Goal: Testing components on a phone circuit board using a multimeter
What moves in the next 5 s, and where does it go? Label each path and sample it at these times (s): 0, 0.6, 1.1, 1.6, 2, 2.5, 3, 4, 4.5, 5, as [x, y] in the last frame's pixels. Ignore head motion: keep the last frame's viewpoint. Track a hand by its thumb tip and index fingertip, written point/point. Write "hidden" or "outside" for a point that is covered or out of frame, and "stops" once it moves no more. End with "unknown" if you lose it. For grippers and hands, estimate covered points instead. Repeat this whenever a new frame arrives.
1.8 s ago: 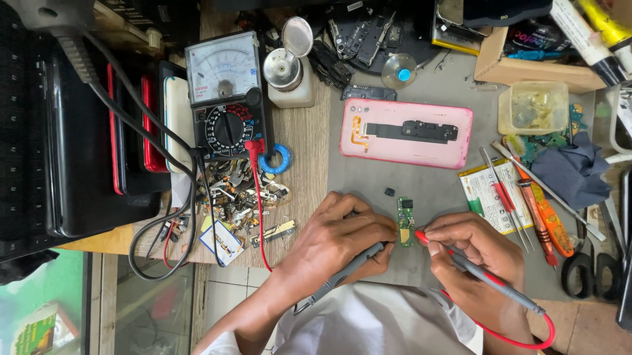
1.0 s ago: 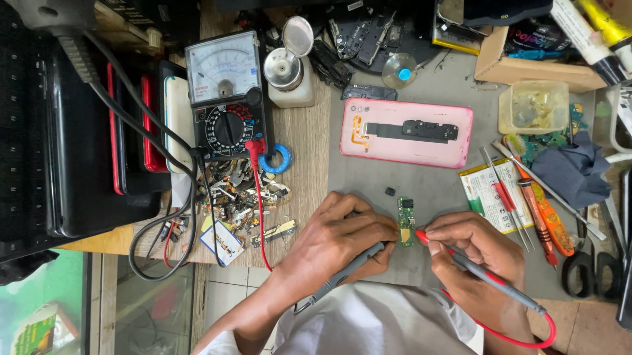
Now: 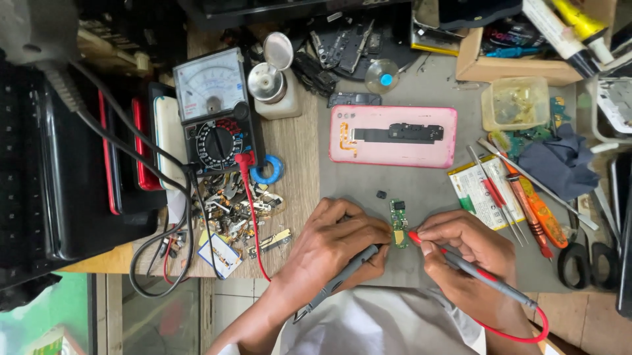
red-tipped multimeter probe with red lead: [473, 270] [469, 265] [469, 262] [467, 262] [464, 261] [460, 266] [459, 271] [462, 273] [465, 275] [467, 275]
left hand: [383, 239]/[387, 242] [379, 240]/[390, 245] [389, 248]/[398, 249] [396, 252]/[403, 250] [394, 251]/[402, 249] [395, 251]/[400, 247] [387, 242]/[395, 244] [393, 244]/[399, 247] stops

